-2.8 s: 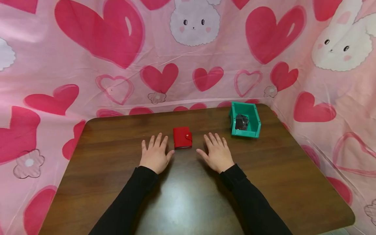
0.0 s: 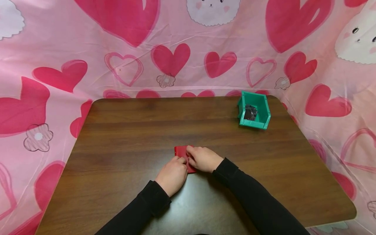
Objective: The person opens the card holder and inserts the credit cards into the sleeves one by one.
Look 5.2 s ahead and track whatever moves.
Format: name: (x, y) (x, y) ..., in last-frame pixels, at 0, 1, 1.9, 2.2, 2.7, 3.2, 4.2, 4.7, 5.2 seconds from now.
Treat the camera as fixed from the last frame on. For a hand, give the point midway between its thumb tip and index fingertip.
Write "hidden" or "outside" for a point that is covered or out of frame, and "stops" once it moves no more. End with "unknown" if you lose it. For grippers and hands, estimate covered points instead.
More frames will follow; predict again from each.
red card holder: (184, 159) (187, 157) (184, 160) (181, 159) (177, 160) (175, 160) stops
green plastic bin: (254, 111) (254, 111) (254, 111) (254, 111) (254, 111) (254, 111) (253, 112) (229, 119) (216, 126)
left hand: (182, 173) (192, 167) (171, 159) (166, 160) (161, 158) (174, 168) (176, 172) stops
right hand: (187, 159) (198, 157) (184, 161) (181, 157) (174, 169) (180, 166) (233, 122) (212, 136) (201, 148)

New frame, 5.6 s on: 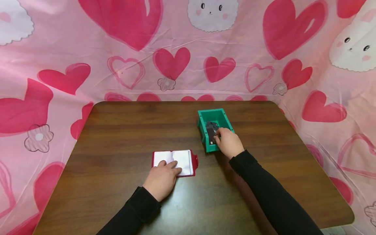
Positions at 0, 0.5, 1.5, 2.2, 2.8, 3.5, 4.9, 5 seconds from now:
black credit card: hidden (213, 131) (217, 127) (183, 152) (178, 161) (170, 163) (163, 164) (163, 164)
left hand: (176, 174) (176, 174) (176, 175) (163, 167) (158, 169) (159, 166) (163, 168) (163, 168)
right hand: (212, 138) (212, 136) (217, 126) (182, 146) (176, 154) (170, 158) (178, 164) (177, 163)

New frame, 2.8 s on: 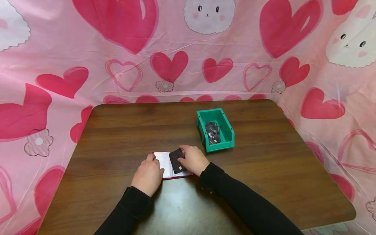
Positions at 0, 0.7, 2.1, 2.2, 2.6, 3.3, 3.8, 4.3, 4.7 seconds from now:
black credit card: (177, 161) (169, 164) (162, 165) stops
left hand: (157, 170) (158, 167) (163, 169) (162, 169) (162, 169) (151, 165) (171, 171) (176, 175) (176, 176)
right hand: (176, 155) (169, 159) (178, 165) (176, 164) (175, 150) (168, 167) (173, 162) (178, 156) (206, 128)

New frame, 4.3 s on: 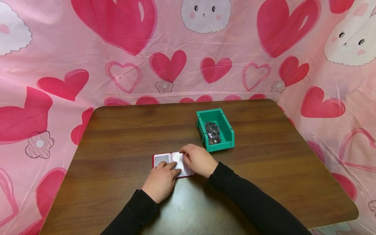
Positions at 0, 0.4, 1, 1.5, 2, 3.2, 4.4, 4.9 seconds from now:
black VIP credit card: hidden hidden hidden (212, 132) (215, 129) (181, 157) (171, 164) (166, 165)
left hand: (176, 175) (176, 176) (176, 176) (176, 176) (176, 176) (167, 172) (161, 171) (161, 169)
right hand: (178, 156) (206, 128) (209, 135) (211, 133) (214, 127) (179, 150) (170, 159) (166, 158)

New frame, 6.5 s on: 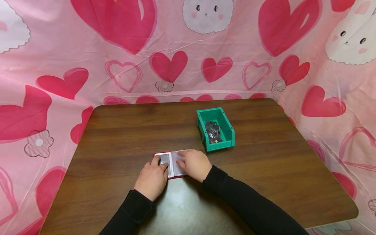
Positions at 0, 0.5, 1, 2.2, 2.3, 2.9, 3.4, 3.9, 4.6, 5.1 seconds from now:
black VIP credit card: hidden hidden hidden hidden hidden hidden hidden (214, 129) (205, 126) (186, 152)
left hand: (164, 169) (165, 170) (161, 171) (176, 172) (176, 172) (178, 174) (178, 173) (178, 173) (177, 174) (174, 169)
right hand: (174, 159) (173, 150) (169, 165) (178, 160) (183, 150) (211, 136) (211, 135) (214, 127) (207, 120) (185, 145)

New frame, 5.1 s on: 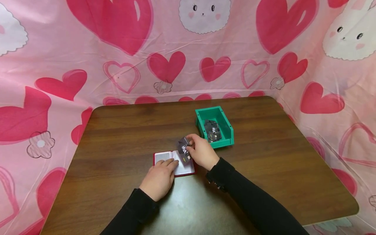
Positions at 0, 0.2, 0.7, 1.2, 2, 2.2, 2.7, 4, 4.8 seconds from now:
black VIP credit card: (184, 151) (182, 155) (178, 158) (178, 159) (174, 162) (172, 163) (168, 164) (164, 164) (164, 164)
left hand: (173, 168) (168, 169) (165, 170) (165, 171) (165, 170) (163, 168) (163, 166) (167, 169) (167, 169)
right hand: (184, 144) (181, 149) (177, 152) (177, 153) (173, 155) (172, 156) (168, 156) (180, 162) (176, 146)

